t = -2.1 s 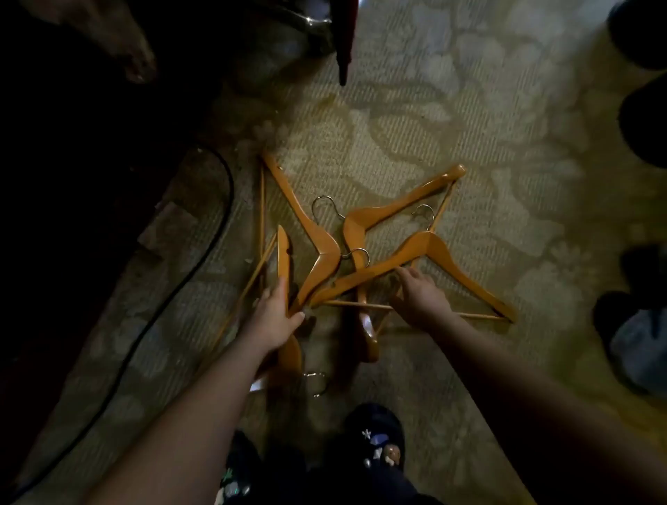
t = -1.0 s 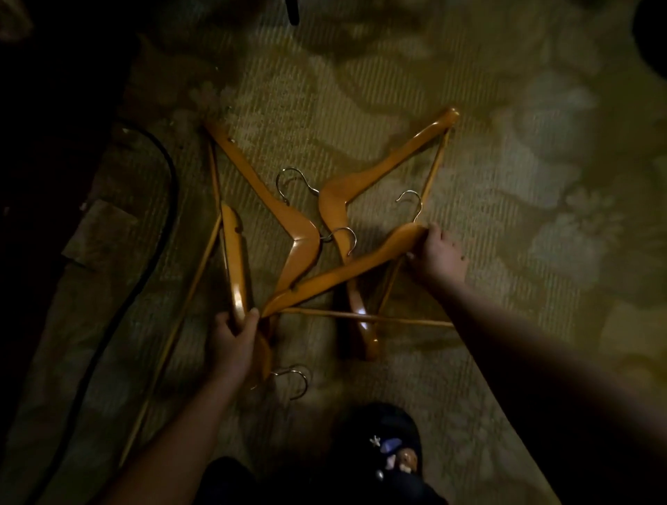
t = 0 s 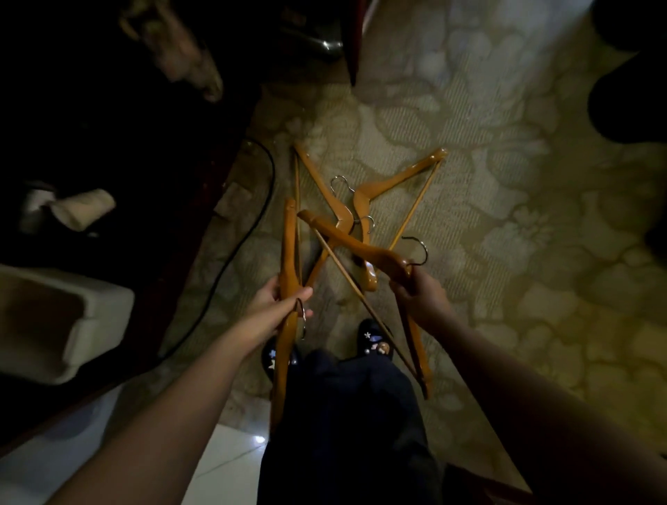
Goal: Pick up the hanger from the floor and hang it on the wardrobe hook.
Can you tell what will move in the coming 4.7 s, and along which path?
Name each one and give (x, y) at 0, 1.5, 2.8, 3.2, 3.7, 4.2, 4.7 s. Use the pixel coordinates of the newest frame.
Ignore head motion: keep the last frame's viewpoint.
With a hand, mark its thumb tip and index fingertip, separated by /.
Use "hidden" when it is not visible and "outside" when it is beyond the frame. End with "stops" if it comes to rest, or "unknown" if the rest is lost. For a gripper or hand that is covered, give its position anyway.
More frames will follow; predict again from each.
wooden hanger: (394, 268) hidden hidden hidden outside hidden hidden
wooden hanger: (290, 307) hidden outside outside hidden outside hidden

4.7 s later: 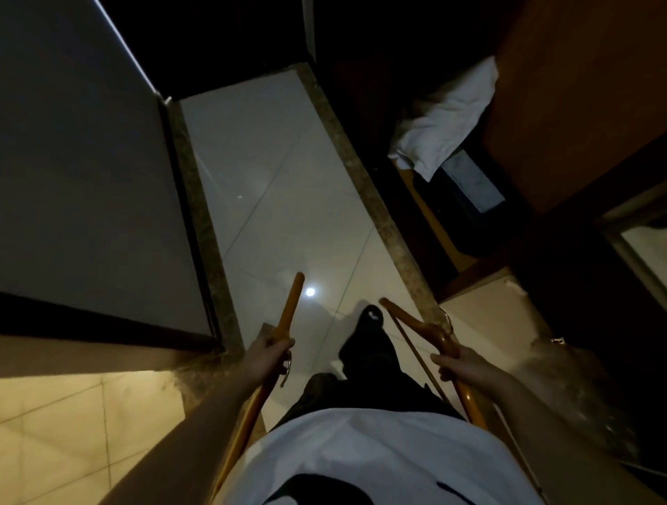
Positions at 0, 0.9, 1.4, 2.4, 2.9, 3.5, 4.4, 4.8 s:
wooden hanger: (440, 339) (446, 148) (488, 44) outside outside outside hidden outside
wooden hanger: (276, 349) (322, 160) (394, 47) outside outside outside outside outside
left hand: (292, 339)/(292, 345) (335, 149)/(334, 156) (402, 1)/(408, 15) outside outside outside outside outside
right hand: (429, 356)/(433, 352) (431, 151)/(440, 159) (479, 61)/(473, 64) outside outside outside unknown

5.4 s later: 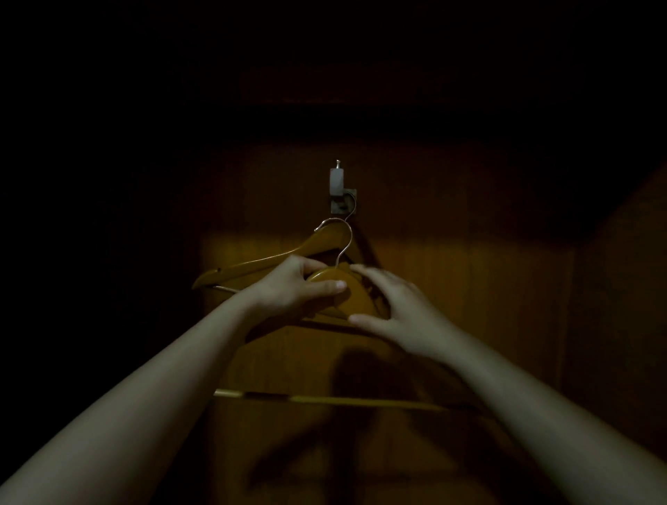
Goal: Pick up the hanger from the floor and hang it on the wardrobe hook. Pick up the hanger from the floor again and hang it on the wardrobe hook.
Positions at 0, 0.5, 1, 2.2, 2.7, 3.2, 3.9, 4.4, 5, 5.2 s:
wooden hanger: (338, 284) (372, 259) (348, 228) (332, 247) (332, 247) hidden hidden hidden hidden hidden
left hand: (346, 283)/(349, 287) (339, 299)/(343, 253) (311, 248)/(313, 223) (345, 335)/(340, 300) outside outside unknown
right hand: (347, 315)/(346, 262) (386, 282)/(391, 227) (369, 241)/(364, 203) (370, 320)/(366, 300) outside outside unknown

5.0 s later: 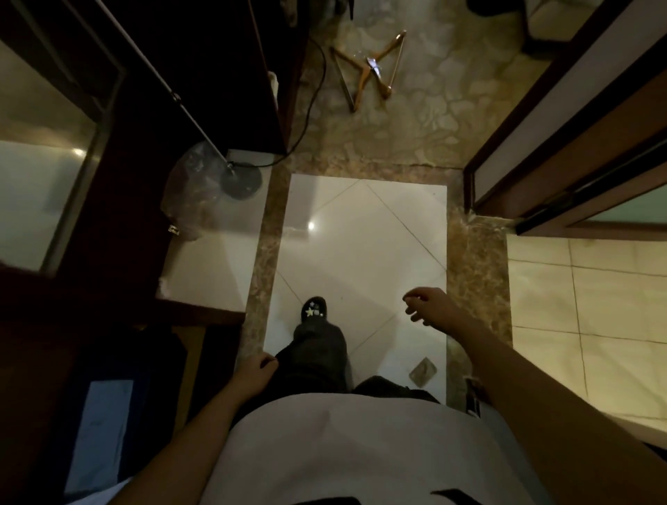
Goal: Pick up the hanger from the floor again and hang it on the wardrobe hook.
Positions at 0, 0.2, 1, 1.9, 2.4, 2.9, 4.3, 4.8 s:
left hand: (276, 361)/(281, 368) (270, 302)/(270, 311) (378, 113)/(376, 123) outside outside outside (368, 71)/(360, 73) (371, 66)/(363, 70)
right hand: (409, 300)/(403, 302) (403, 251)/(398, 254) (480, 154)/(475, 160) (478, 32)/(472, 35) outside outside (378, 57)/(371, 53) (377, 58)/(371, 56)

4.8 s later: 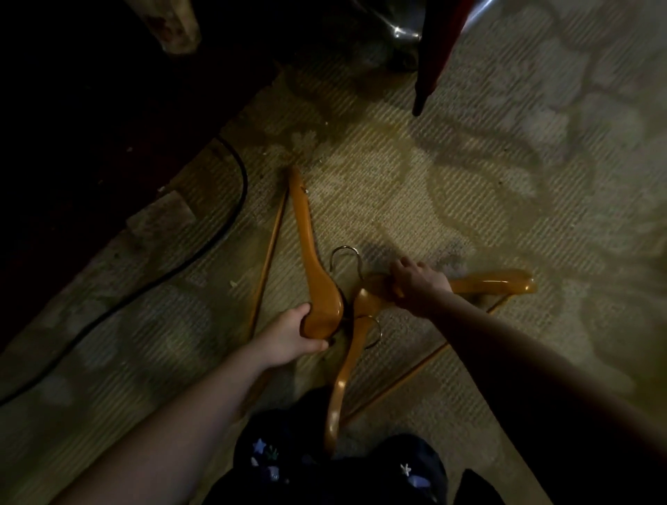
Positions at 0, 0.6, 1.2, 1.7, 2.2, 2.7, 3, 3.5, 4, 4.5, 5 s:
wooden hanger: (323, 309) (210, 435) hidden hidden hidden hidden hidden hidden hidden hidden hidden
wide-shouldered wooden hanger: (372, 295) (426, 387) hidden hidden hidden hidden hidden hidden hidden hidden hidden
left hand: (328, 342)/(318, 309) (251, 473)/(234, 442) unknown
right hand: (394, 292)/(391, 262) (470, 433)/(462, 401) unknown

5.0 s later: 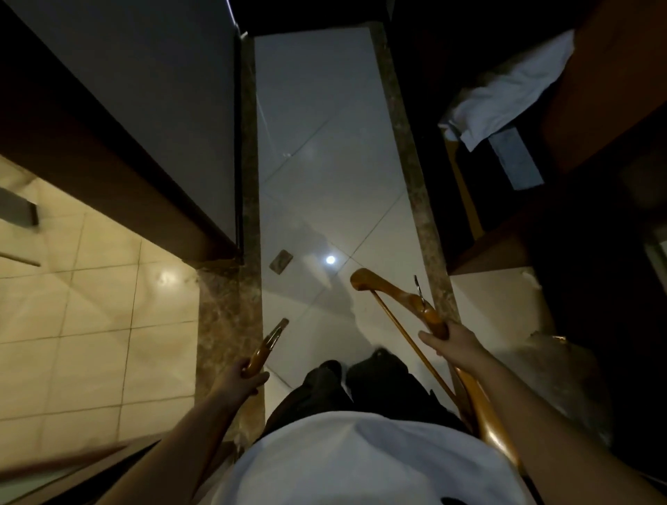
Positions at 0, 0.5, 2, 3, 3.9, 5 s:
wooden hanger: (258, 359) (337, 213) (420, 20) outside outside outside
wide-shouldered wooden hanger: (429, 315) (472, 257) (518, 78) outside outside hidden
left hand: (267, 374)/(260, 367) (348, 222)/(343, 221) (424, 22)/(418, 30) outside outside outside
right hand: (418, 332)/(425, 331) (467, 265)/(474, 273) (505, 87)/(511, 91) outside unknown

